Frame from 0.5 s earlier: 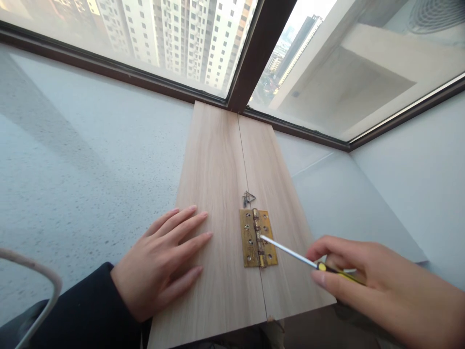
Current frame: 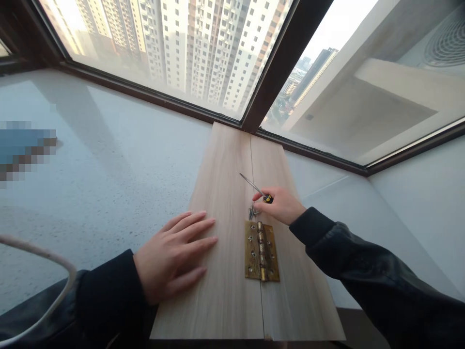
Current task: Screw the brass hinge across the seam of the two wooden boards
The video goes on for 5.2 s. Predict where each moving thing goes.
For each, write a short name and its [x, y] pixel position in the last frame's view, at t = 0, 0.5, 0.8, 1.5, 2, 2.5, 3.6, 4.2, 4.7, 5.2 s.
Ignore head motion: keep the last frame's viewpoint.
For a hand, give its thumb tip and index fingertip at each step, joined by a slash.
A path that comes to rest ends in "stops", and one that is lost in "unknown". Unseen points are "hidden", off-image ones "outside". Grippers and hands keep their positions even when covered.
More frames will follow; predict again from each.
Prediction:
yellow and black screwdriver: [264, 196] [269, 192] [302, 217] [276, 272] [273, 271] [264, 270] [264, 266] [268, 265] [260, 259] [264, 267]
small metal screw: [254, 207] [263, 204] [285, 220] [254, 274] [253, 268] [249, 268] stops
right hand: [254, 204]/[255, 199] [259, 198]/[259, 195] [286, 216]/[280, 216] [258, 270]/[260, 274] [262, 273]/[260, 275] [254, 269]/[252, 270] [256, 268]/[255, 269] [257, 268]/[260, 272] [249, 261]/[256, 269] [256, 272]/[258, 274]

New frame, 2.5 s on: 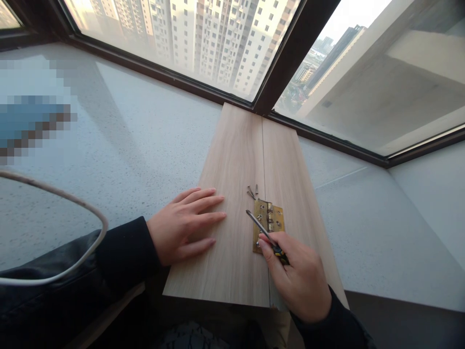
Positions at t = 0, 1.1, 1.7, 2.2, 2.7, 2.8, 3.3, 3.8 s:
yellow and black screwdriver: [274, 245] [274, 241] [279, 241] [270, 235] [274, 243] stops

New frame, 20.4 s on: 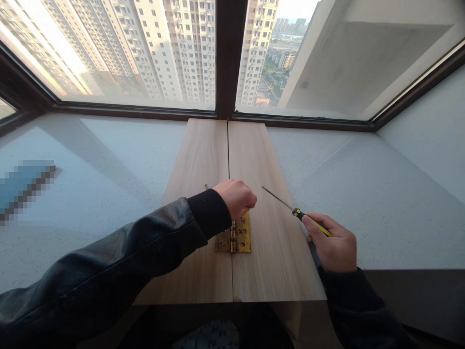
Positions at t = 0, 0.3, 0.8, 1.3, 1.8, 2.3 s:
yellow and black screwdriver: [299, 214] [297, 217] [296, 210] [307, 245] [312, 244] [313, 242]
small metal screw: hidden [240, 204] [225, 195] [224, 184] [218, 186] [214, 181]
left hand: [247, 206]/[247, 211] [238, 200]/[239, 205] [222, 189]/[223, 190] [219, 183]/[221, 183] [211, 184]/[213, 184] [209, 182]/[210, 181]
right hand: [306, 220]/[306, 217] [305, 221]/[304, 218] [304, 214]/[304, 211] [313, 261]/[315, 254] [315, 255]/[323, 249] [316, 256]/[325, 249]

